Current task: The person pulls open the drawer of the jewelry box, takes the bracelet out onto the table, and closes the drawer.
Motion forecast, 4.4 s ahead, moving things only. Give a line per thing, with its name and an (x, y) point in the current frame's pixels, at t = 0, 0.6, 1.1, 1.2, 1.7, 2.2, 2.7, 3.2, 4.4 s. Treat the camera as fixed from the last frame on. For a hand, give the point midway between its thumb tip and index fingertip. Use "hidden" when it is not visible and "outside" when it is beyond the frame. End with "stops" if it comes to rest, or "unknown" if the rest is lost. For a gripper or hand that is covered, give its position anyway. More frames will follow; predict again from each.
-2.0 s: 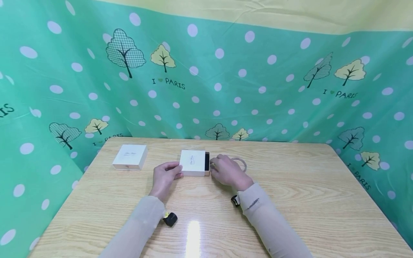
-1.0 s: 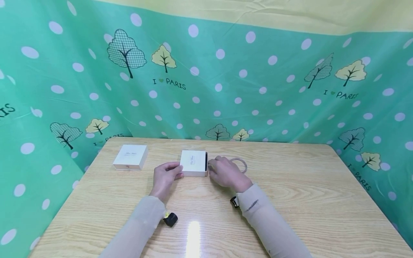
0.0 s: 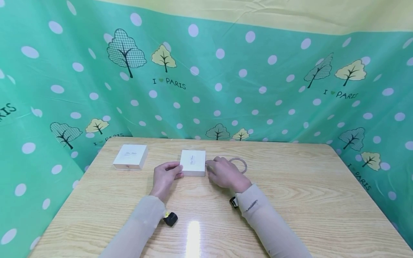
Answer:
right hand: (205, 169) (205, 167) (202, 157) (202, 154) (198, 157) (198, 157) (199, 157) (200, 159) (202, 161)

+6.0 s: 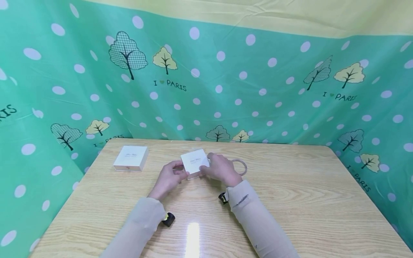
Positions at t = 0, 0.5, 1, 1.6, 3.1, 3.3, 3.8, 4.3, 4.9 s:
left hand: (183, 170) (182, 169) (182, 168) (183, 167) (163, 163) (154, 161) (137, 157) (124, 153) (115, 151)
right hand: (202, 164) (201, 168) (200, 170) (201, 169) (190, 159) (184, 160) (170, 162) (156, 163) (142, 167)

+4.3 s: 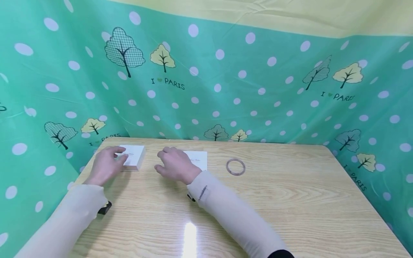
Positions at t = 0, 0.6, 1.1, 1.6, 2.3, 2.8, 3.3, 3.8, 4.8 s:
white jewelry box with drawer: (128, 158) (128, 158) (128, 157) (128, 157) (129, 158) (130, 159) (132, 161) (134, 162) (136, 166)
left hand: (121, 152) (111, 150) (111, 149) (114, 153) (116, 153) (117, 154) (118, 155) (120, 157) (123, 161)
right hand: (154, 163) (139, 167) (129, 175) (128, 177) (129, 177) (130, 178) (132, 179) (134, 181) (139, 183)

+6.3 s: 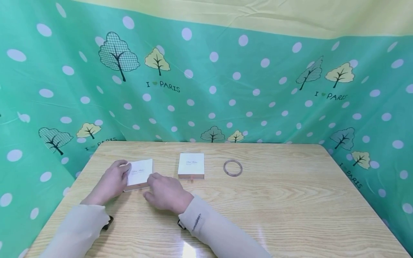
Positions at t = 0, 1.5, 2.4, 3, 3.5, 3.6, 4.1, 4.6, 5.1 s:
white jewelry box with drawer: (139, 175) (143, 178) (144, 178) (145, 179) (147, 179) (147, 179) stops
left hand: (124, 170) (127, 173) (129, 174) (129, 174) (132, 175) (132, 176) (133, 177) (134, 177) (136, 181)
right hand: (143, 192) (148, 195) (151, 196) (151, 196) (152, 193) (152, 193) (153, 193) (154, 193) (156, 192)

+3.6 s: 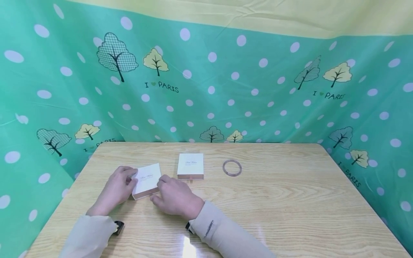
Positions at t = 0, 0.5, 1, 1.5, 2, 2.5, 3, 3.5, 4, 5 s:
white jewelry box with drawer: (146, 180) (147, 181) (148, 182) (148, 183) (148, 183) (149, 185) (149, 186) (151, 187) (152, 189) (153, 191)
left hand: (131, 176) (132, 177) (133, 178) (135, 181) (137, 182) (138, 183) (139, 184) (140, 185) (141, 186) (143, 189)

